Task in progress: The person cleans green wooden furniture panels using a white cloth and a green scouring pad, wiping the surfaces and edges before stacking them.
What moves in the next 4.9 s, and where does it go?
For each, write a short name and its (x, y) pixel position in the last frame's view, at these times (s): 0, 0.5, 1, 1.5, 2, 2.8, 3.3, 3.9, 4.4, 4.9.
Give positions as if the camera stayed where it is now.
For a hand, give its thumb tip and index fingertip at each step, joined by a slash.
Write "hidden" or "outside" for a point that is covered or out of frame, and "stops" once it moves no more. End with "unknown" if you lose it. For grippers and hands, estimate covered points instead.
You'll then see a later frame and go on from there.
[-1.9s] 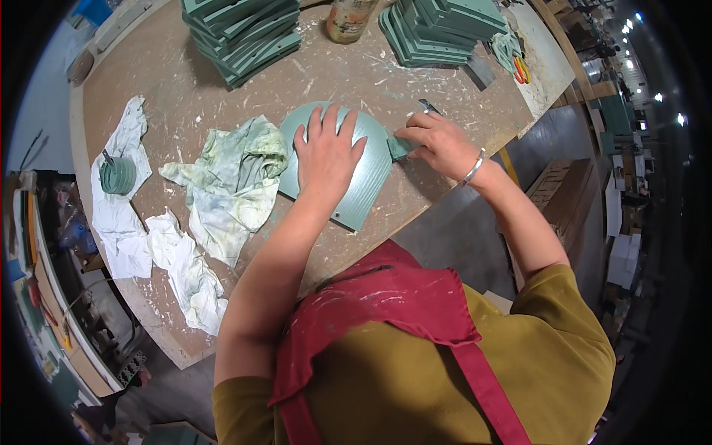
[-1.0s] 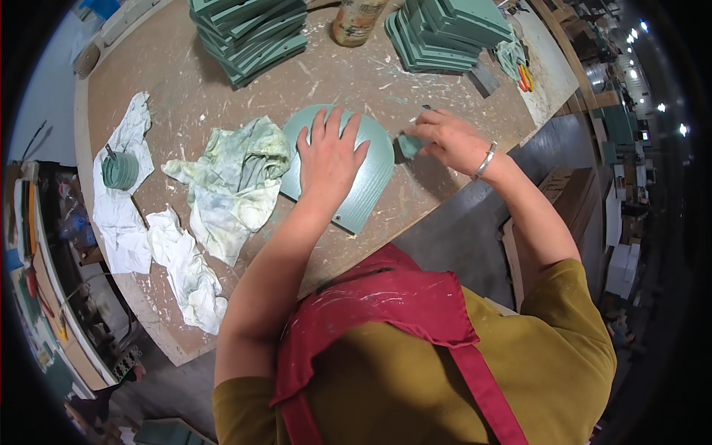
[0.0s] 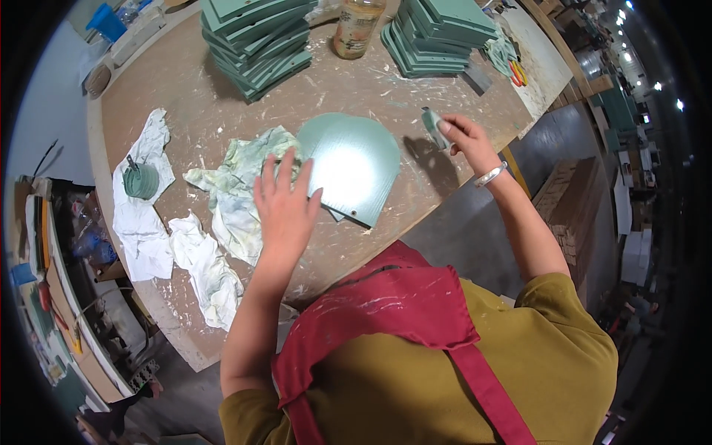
small green scouring pad: (434, 128) (162, 195) (170, 210) stops
green arched wooden panel: (352, 169) (352, 169) (352, 169) (352, 169) (352, 169) (352, 169) (355, 175) (336, 132) (317, 133) (326, 162)
green-stained cloth: (243, 189) (243, 189) (243, 189) (247, 187) (418, 155) (415, 140) (436, 193) (448, 165) (438, 161) (391, 171)
left hand: (314, 192)/(308, 163) (309, 213)/(300, 190) (288, 210)/(282, 180) (238, 168)/(226, 141) (347, 141)/(339, 110) (351, 147)/(347, 122) (336, 144)/(335, 121) (330, 163)/(317, 144) (251, 158)/(275, 144) (264, 184)/(274, 172)
right hand: (438, 126)/(432, 120) (169, 206)/(169, 187) (257, 140)/(245, 119) (387, 184)/(375, 162) (419, 157)/(421, 140) (413, 135)/(409, 122) (427, 211)/(414, 200) (456, 139)/(450, 128) (449, 129)/(443, 121) (390, 130)/(394, 116)

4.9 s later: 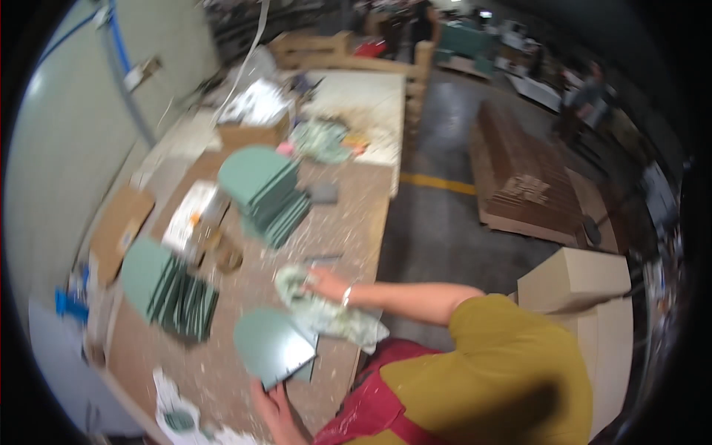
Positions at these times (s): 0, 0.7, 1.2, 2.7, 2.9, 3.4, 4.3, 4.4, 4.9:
green arched wooden panel: (273, 345) (191, 361) (126, 276) (139, 259) stops
green arched wooden panel: (305, 358) (305, 358) (305, 358) (305, 358) (305, 358) (305, 358) (305, 358) (289, 351) (289, 355)
green-stained cloth: (326, 311) (335, 315) (342, 305) (333, 313) (324, 279) (324, 247) stops
left hand: (253, 376)/(256, 363) (175, 392)/(175, 373) (111, 303)/(116, 296) (122, 285)/(124, 291) (115, 305)/(105, 297) (269, 383)/(261, 379) (276, 368)/(243, 363) (279, 380)/(246, 370) (277, 381)/(257, 378)
right hand: (303, 286)/(300, 271) (316, 296)/(308, 282) (330, 293)/(326, 281) (312, 296)/(308, 282) (300, 257)/(292, 234) (318, 308)/(306, 292) (323, 294)/(310, 278) (311, 319)/(300, 303) (319, 352)/(304, 330)

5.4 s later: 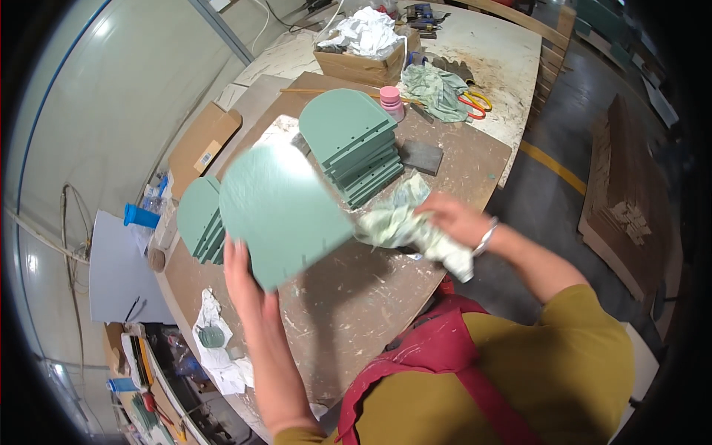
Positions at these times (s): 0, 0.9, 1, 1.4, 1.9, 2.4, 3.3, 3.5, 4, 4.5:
green arched wooden panel: (284, 211) (332, 122) (332, 122) (332, 122) (336, 122) (341, 145) (298, 310) (291, 319) (295, 318) (280, 322)
green-stained cloth: (414, 225) (442, 151) stops
stack of green arched panels: (356, 150) (356, 150) (356, 150) (356, 150) (359, 158) (365, 180) (309, 324) (304, 328) (307, 330) (295, 330)
thin metal blade: (401, 240) (401, 240) (390, 242) (427, 223) (424, 208) stops
left hand: (240, 239)/(236, 219) (317, 232)/(323, 229) (329, 227)/(333, 225) (324, 215)/(329, 212) (315, 176)/(330, 181) (337, 192)/(348, 187) (308, 348)/(305, 338) (304, 351)/(304, 340) (301, 357)/(302, 347) (264, 351)/(268, 340)
right hand: (429, 222)/(416, 213) (413, 230)/(414, 222) (397, 259)/(399, 248) (420, 213)/(421, 210) (377, 116)/(370, 124) (373, 150)/(366, 159) (323, 275)/(317, 291) (314, 269)/(310, 285) (303, 271)/(297, 284) (271, 176)/(266, 159)

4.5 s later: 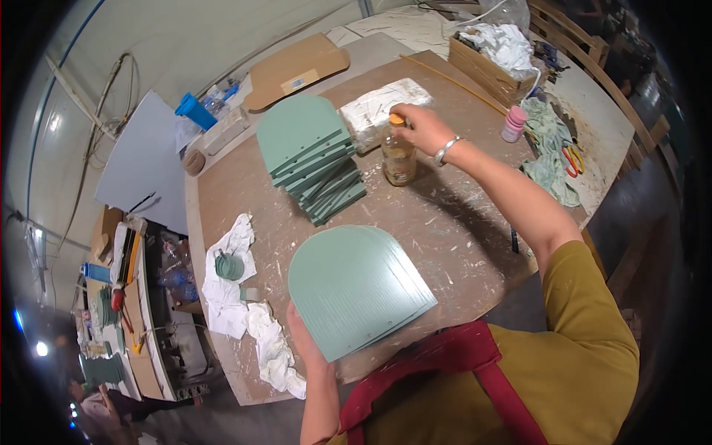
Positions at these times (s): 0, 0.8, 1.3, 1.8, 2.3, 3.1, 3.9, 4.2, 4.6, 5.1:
small green scouring pad: (249, 294) (249, 294) (249, 294) (249, 294) (249, 294) (249, 294) (249, 294) (249, 294) (247, 288) (224, 263)
green-stained cloth: (553, 178) (553, 178) (553, 178) (553, 178) (557, 187) (348, 248) (466, 214) stops
crumpled white cloth: (274, 350) (274, 350) (274, 350) (274, 350) (274, 350) (274, 350) (274, 350) (280, 347) (294, 332) (279, 334)
plastic bottle with orange cap: (398, 152) (489, 128) (479, 139) (479, 139) (479, 139) (479, 139) (479, 139) (479, 139) hidden hidden
left hand: (297, 306)/(303, 294) (259, 329)/(259, 319) (246, 301)/(244, 296) (354, 332)/(340, 298) (365, 347)/(347, 308) (367, 329)/(358, 311) (274, 354)/(254, 341) (300, 357)/(289, 350) (315, 331)/(307, 324) (222, 324)/(219, 318)
right hand: (392, 132)/(391, 113) (498, 103)/(498, 89) (388, 291)/(360, 254) (501, 214)/(504, 188) (571, 189)/(575, 174) (346, 247)/(336, 237) (380, 297)/(348, 264) (329, 299)/(313, 283) (253, 302)/(255, 280) (232, 269)/(230, 258)

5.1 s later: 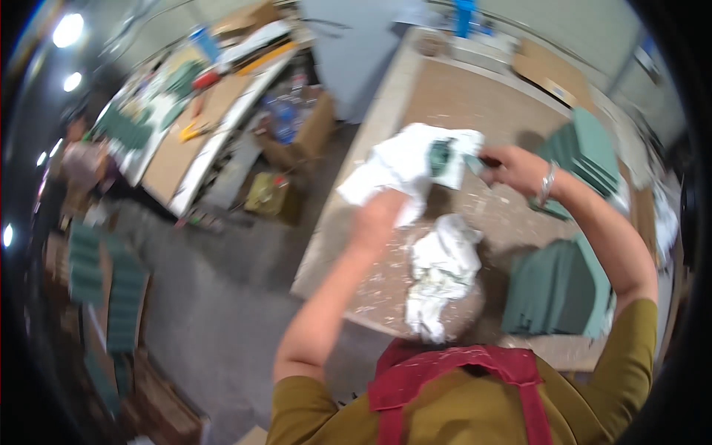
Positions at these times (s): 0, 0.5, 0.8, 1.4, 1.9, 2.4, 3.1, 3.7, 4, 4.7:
small green scouring pad: (478, 165) (512, 165) (476, 157) (450, 153) (469, 156) (463, 159) (463, 155) (623, 198) (617, 216) (568, 310)
dark paint stirring stick: (452, 153) (449, 155) (438, 143) (433, 140) (440, 142) (448, 144) (436, 147) (447, 141) stops
left hand: (402, 206)/(402, 198) (450, 153)/(449, 147) (435, 132)/(430, 132) (429, 125)/(425, 128) (436, 138)/(432, 138) (447, 140)/(442, 138) (434, 147)/(430, 144) (546, 315)/(558, 307) (574, 346)/(598, 319) (575, 325)/(591, 309)
right hand: (484, 178)/(476, 165) (521, 158)/(506, 166) (488, 168)/(480, 150) (468, 154)/(457, 148) (471, 151)/(464, 154) (461, 152)/(460, 162) (472, 169)/(469, 158) (631, 203)/(614, 195) (625, 222)/(614, 213) (573, 305)/(562, 291)

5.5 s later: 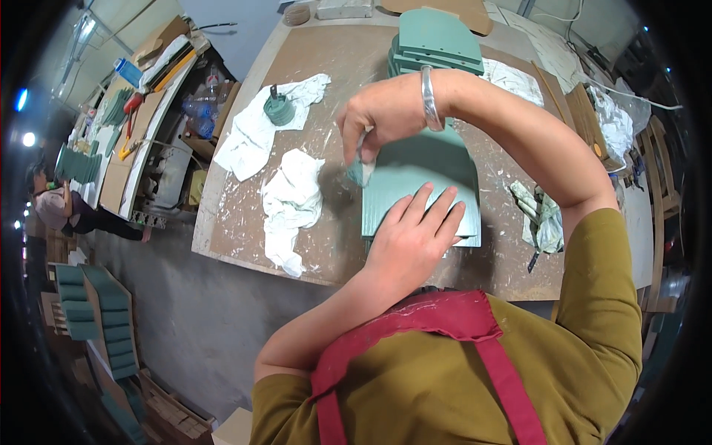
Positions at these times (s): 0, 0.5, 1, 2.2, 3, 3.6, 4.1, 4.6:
small green scouring pad: (360, 168) (361, 146) (403, 109) (456, 129) (468, 251) (399, 243) (496, 237) (450, 116)
left hand: (452, 240)/(460, 207) (449, 243)/(456, 206) (445, 234)/(447, 200) (422, 198)/(437, 169) (418, 201)/(444, 162) (418, 203)/(445, 164) (411, 204)/(438, 167) (416, 209)/(434, 184)
right hand: (369, 162)/(351, 162) (363, 132)/(350, 131) (410, 105)/(406, 100) (468, 131)/(468, 123) (467, 276)/(485, 250) (404, 267)/(416, 247) (492, 257)/(512, 244) (463, 125)/(464, 112)

